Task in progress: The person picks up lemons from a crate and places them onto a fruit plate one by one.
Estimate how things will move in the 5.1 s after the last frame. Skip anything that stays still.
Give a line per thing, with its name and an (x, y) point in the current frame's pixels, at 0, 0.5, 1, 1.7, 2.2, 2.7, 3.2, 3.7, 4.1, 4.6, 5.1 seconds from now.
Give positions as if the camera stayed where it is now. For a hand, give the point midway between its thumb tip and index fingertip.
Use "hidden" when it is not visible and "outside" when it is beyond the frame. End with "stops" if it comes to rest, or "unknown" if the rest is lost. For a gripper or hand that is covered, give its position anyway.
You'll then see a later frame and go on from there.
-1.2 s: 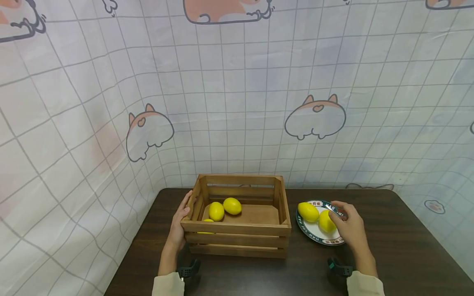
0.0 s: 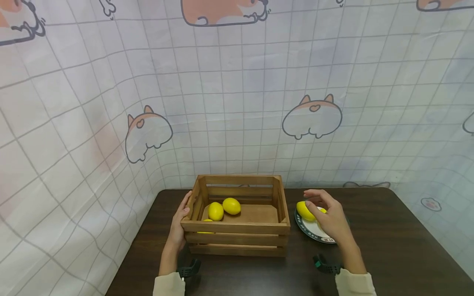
right hand: (302, 195) (292, 203) (274, 203) (243, 199) (231, 190) (229, 185) (225, 187) (216, 195) (210, 203) (206, 212) (204, 217)

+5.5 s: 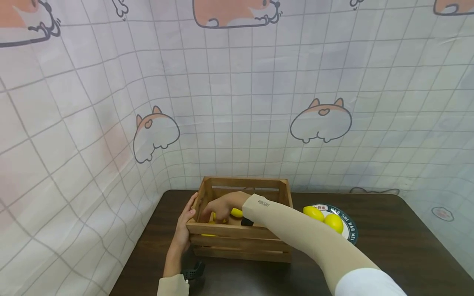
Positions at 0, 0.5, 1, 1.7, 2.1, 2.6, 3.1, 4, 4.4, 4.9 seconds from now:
yellow lemon: (209, 231) (209, 231) (209, 231) (211, 234) (211, 234) (211, 231) (214, 218) (231, 194) (244, 191) (260, 191)
right hand: (211, 219) (212, 225) (212, 231) (212, 232) (212, 232) (213, 223) (212, 214) (227, 191) (239, 186) (254, 187)

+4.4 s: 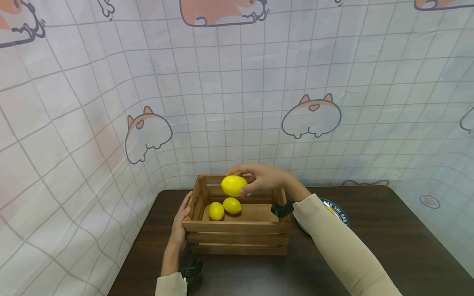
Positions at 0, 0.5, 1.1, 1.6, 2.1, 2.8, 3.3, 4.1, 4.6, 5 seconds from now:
yellow lemon: (234, 186) (249, 185) (270, 186) (289, 189) (302, 194) (307, 204) (308, 205) (306, 210) (306, 215) (306, 217)
right hand: (232, 183) (247, 183) (268, 183) (287, 187) (300, 191) (305, 200) (306, 201) (303, 206) (302, 210) (302, 212)

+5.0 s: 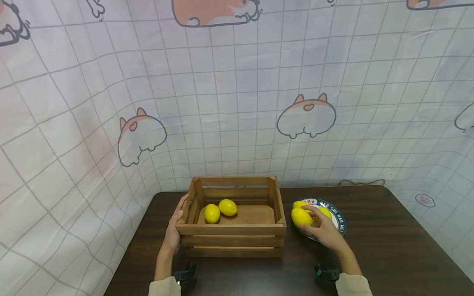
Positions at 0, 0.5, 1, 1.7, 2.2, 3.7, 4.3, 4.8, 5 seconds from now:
right hand: (298, 213) (297, 213) (298, 214) (300, 216) (302, 215) (299, 203) (284, 201) (265, 202) (260, 201)

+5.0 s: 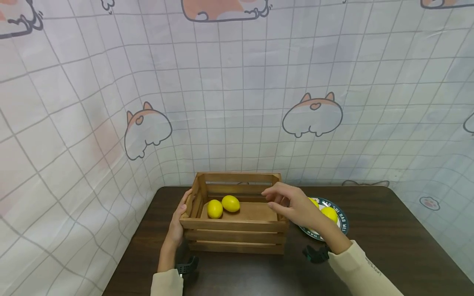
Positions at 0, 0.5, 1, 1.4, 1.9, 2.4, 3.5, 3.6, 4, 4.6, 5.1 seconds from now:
right hand: (264, 198) (244, 195) (228, 193) (221, 193) (218, 195) (216, 196) (211, 202) (211, 203) (210, 206) (211, 213) (213, 215)

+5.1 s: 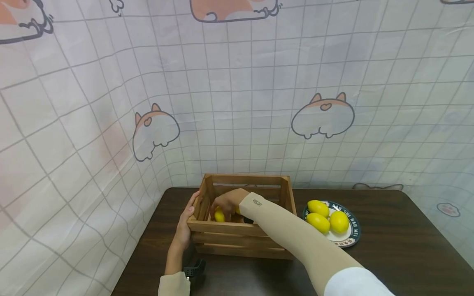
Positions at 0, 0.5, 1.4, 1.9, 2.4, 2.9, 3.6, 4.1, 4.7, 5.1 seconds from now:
yellow lemon: (220, 215) (220, 213) (219, 197) (223, 187) (231, 180) (246, 177) (263, 178) (272, 183) (284, 189) (294, 192)
right hand: (220, 217) (221, 216) (217, 198) (221, 187) (226, 180) (241, 175) (257, 176) (265, 180) (278, 184) (287, 188)

